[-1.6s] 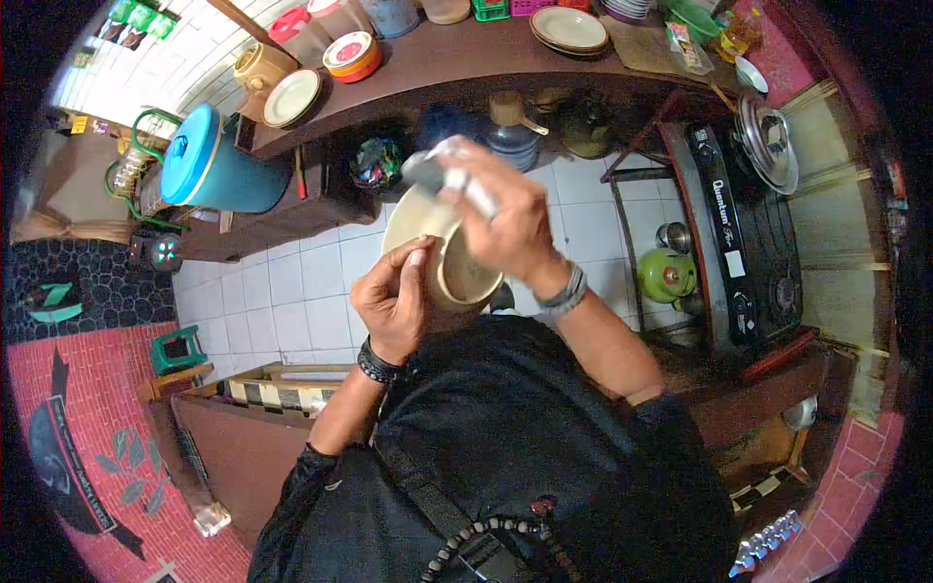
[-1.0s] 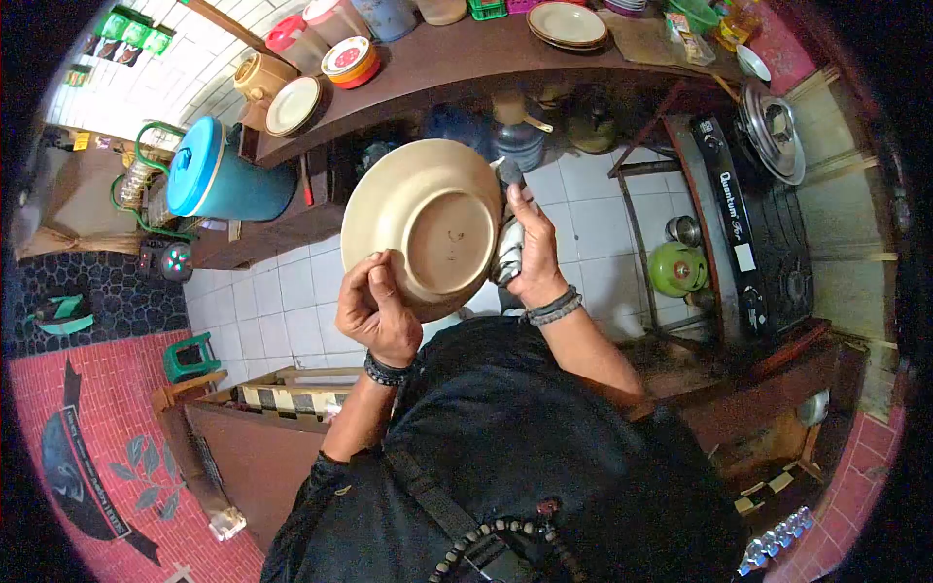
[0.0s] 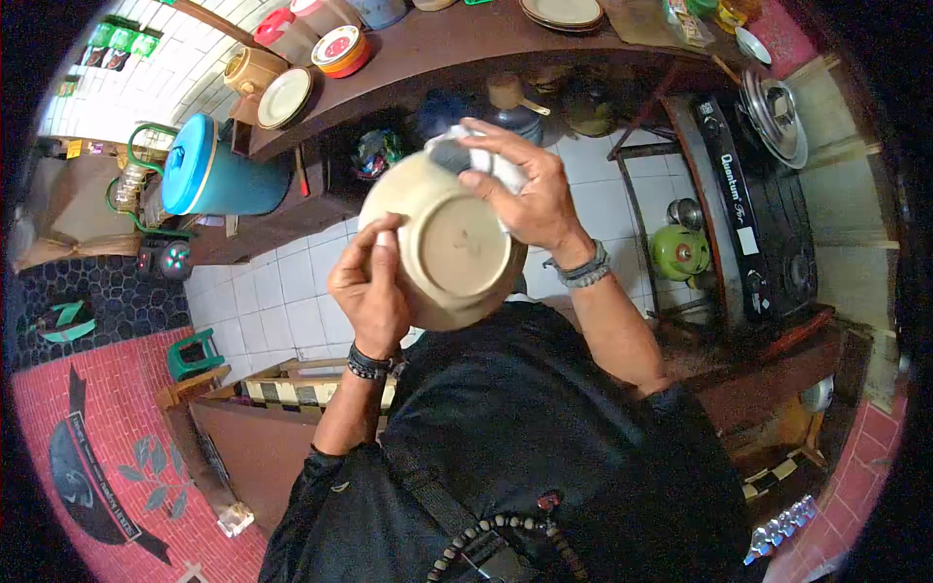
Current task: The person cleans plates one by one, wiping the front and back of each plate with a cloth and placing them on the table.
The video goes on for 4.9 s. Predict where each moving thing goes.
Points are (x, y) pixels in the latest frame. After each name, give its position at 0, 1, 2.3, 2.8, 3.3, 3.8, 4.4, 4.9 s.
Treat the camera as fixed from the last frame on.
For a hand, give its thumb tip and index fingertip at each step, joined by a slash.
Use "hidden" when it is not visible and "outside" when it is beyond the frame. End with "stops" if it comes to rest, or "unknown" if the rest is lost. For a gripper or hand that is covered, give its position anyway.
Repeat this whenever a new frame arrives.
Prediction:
beige plate with brown rim: (443, 243) (412, 208) (441, 252) (445, 253) (421, 219) (447, 258) (455, 259) (439, 263)
white and grey checked cloth: (472, 157) (450, 172) (425, 196) (425, 181) (498, 231) (518, 213) (510, 203) (405, 205)
left hand: (382, 235)/(388, 216) (352, 214)/(358, 193) (398, 250)/(407, 232) (416, 248)/(426, 231) (380, 259)/(381, 242) (418, 240)/(435, 221) (430, 245)/(421, 264) (412, 249)/(407, 270)
right hand: (467, 183)/(463, 145) (469, 194)/(457, 153) (435, 218)/(416, 181) (437, 200)/(427, 167) (509, 180)/(480, 179) (503, 170)/(502, 190) (494, 170)/(492, 182) (418, 225)/(408, 191)

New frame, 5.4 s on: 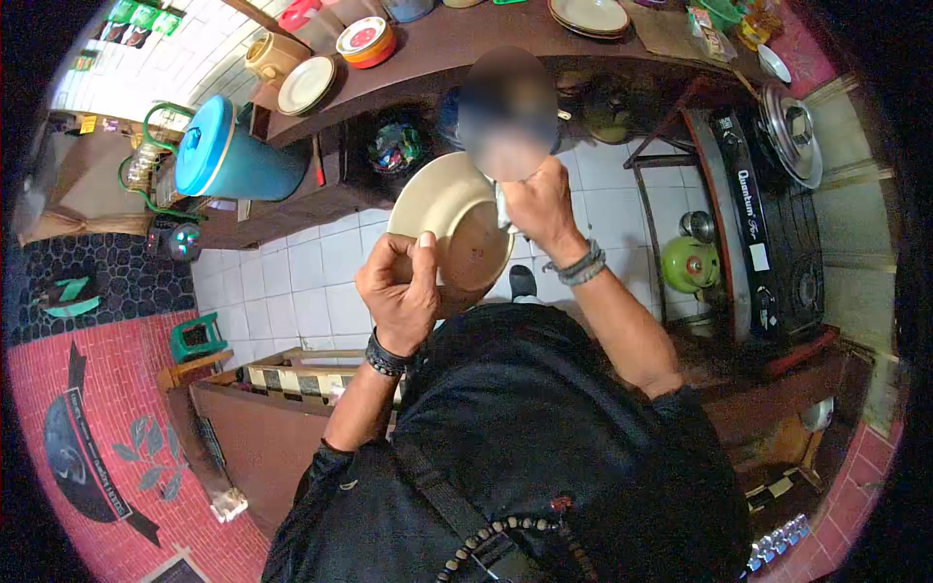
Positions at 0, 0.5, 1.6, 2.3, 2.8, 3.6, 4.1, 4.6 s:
beige plate with brown rim: (450, 232) (454, 237) (443, 231) (461, 256) (438, 231) (417, 203) (442, 226) (464, 220)
white and grey checked cloth: (501, 201) (407, 210) (518, 219) (424, 199) (480, 198) (476, 209) (517, 160) (551, 280)
left hand: (424, 235)/(421, 259) (426, 242)/(424, 263) (400, 225)/(403, 247) (420, 230)/(415, 255) (377, 214)/(384, 239) (341, 205)/(354, 205) (368, 216)/(375, 244) (365, 200)/(377, 227)
right hand: (481, 159)/(480, 140) (418, 241)/(410, 201) (517, 168)/(507, 186) (432, 221)/(429, 184) (475, 215)/(474, 180) (477, 215)/(482, 175) (500, 165)/(501, 144) (528, 231)/(506, 201)

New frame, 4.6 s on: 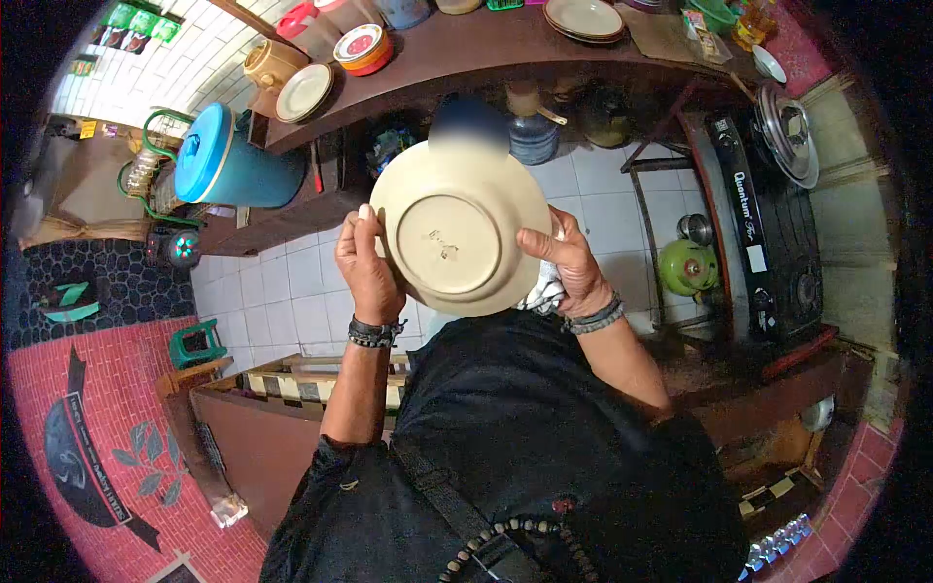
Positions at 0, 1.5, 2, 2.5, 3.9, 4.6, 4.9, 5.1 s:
white and grey checked cloth: (545, 286) (545, 214) (549, 212) (534, 205) (398, 232) (409, 221) (450, 202) (428, 214)
left hand: (361, 208)/(374, 234) (366, 236)/(412, 212) (384, 228)/(365, 192) (395, 238)/(393, 195) (376, 237)/(375, 203) (373, 236)/(373, 203) (370, 241)/(367, 207) (371, 243)/(371, 209)
right hand: (522, 238)/(500, 208) (529, 221)/(536, 174) (531, 219)/(542, 171) (529, 221)/(537, 168) (428, 259)/(409, 206) (430, 258)/(420, 200) (472, 229)/(446, 184) (467, 231)/(424, 192)

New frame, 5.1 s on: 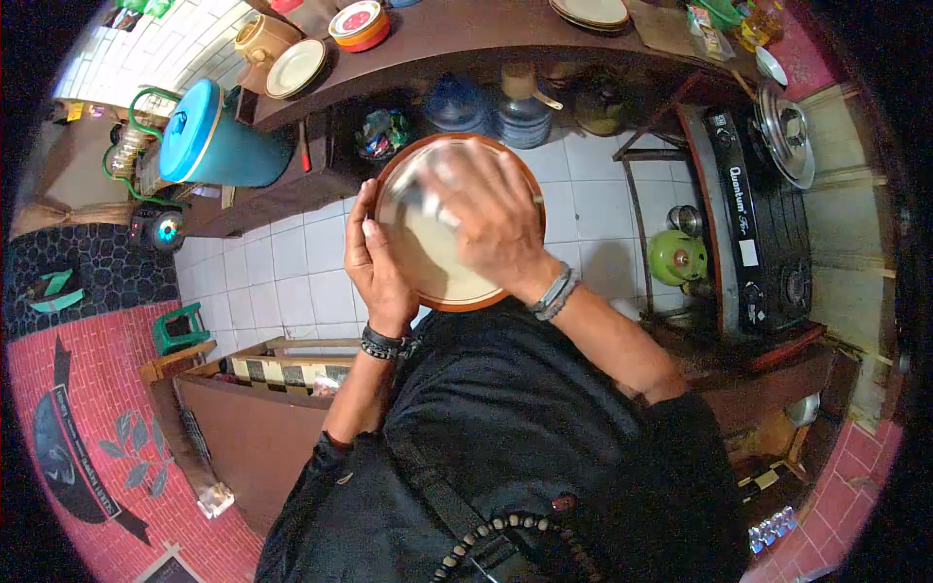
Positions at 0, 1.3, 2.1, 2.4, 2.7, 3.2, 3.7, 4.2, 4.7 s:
beige plate with brown rim: (458, 223) (476, 242) (444, 209) (429, 166) (451, 170) (450, 115) (362, 65) (450, 12) (574, 17)
white and grey checked cloth: (429, 189) (468, 163) (452, 156) (444, 172) (474, 164) (454, 110) (480, 32) (465, 33) (451, 33)
left hand: (367, 219)/(367, 184) (413, 202)/(427, 178) (376, 189)/(380, 160) (376, 143)/(380, 115) (401, 131)/(408, 106) (398, 75)/(407, 64) (303, 40)/(312, 34) outside outside
right hand: (468, 209)/(426, 166) (494, 197)/(475, 150) (473, 183)/(463, 142) (464, 189)/(460, 142) (503, 175)/(495, 137) (470, 95)/(459, 65) (467, 11)/outside outside outside

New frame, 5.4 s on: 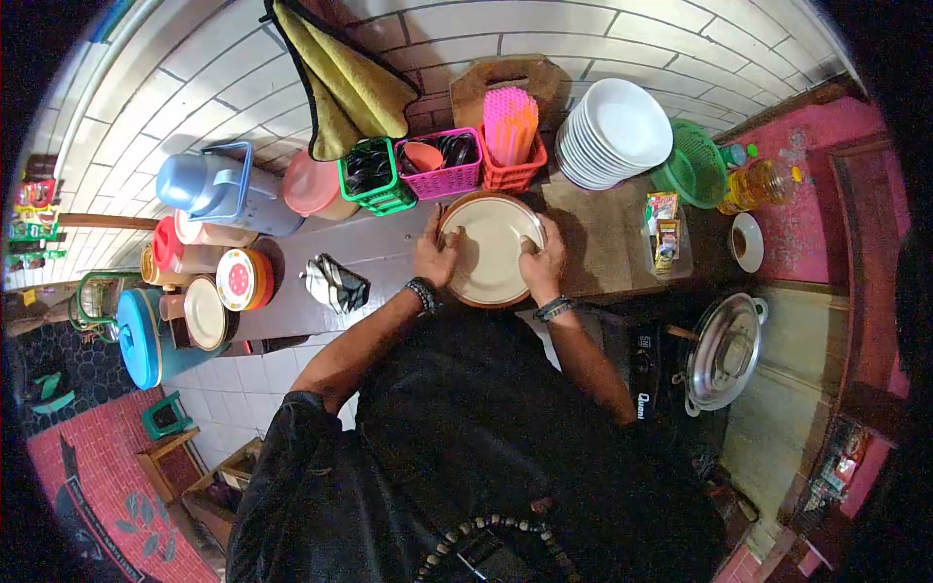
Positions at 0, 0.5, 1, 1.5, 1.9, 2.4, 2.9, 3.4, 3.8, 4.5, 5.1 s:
white and grey checked cloth: (335, 284) (335, 284) (335, 284) (335, 284) (335, 284) (336, 279) (334, 272) (342, 274) (340, 277) (401, 282) (361, 255)
beige plate with brown rim: (204, 313) (204, 313) (204, 313) (204, 313) (204, 313) (204, 313) (216, 307) (218, 308) (211, 317) (323, 311) (345, 282)
left hand: (458, 231)/(439, 208) (457, 229)/(440, 205) (425, 238)/(421, 215) (381, 286)/(385, 244) (308, 308)/(299, 269) (242, 341)/(243, 335) (207, 320)/(187, 326) (202, 323)/(194, 329) (194, 334)/(188, 345) (281, 318)/(281, 313) (307, 281)/(296, 273)
right hand: (526, 240)/(537, 215) (525, 235)/(536, 206) (522, 237)/(537, 208) (379, 255)/(377, 235) (304, 255)/(297, 264) (314, 278)/(319, 257) (315, 299)/(304, 264) (332, 300)/(318, 270) (338, 305)/(317, 276) (389, 261)/(369, 266) (336, 267)/(339, 245)

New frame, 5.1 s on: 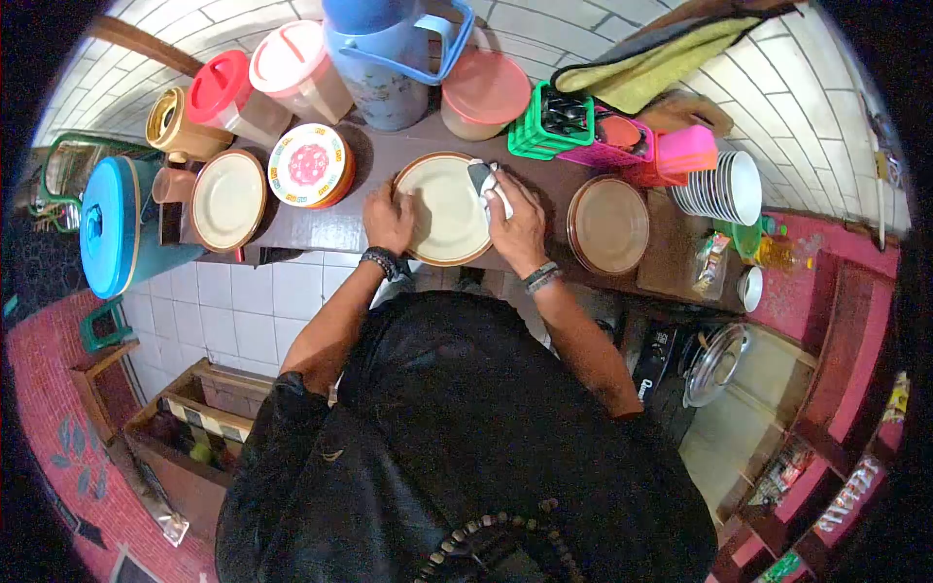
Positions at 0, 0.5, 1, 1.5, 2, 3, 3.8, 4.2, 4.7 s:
white and grey checked cloth: (488, 188) (445, 174) (447, 166) (446, 185) (427, 211) (453, 245) (429, 217) (461, 183) (463, 189)
beige plate with brown rim: (445, 208) (449, 205) (456, 205) (452, 206) (455, 204) (462, 206) (466, 206) stops
left hand: (410, 194)/(390, 180) (454, 262)/(398, 182) (451, 266)/(399, 180) stops
right hand: (492, 194)/(498, 172) (444, 198)/(438, 166) (459, 193)/(447, 159) (453, 208)/(446, 173) (435, 228)/(420, 198) (465, 262)/(439, 240) (441, 232)/(420, 202) (457, 202)/(454, 165) (464, 208)/(457, 176)

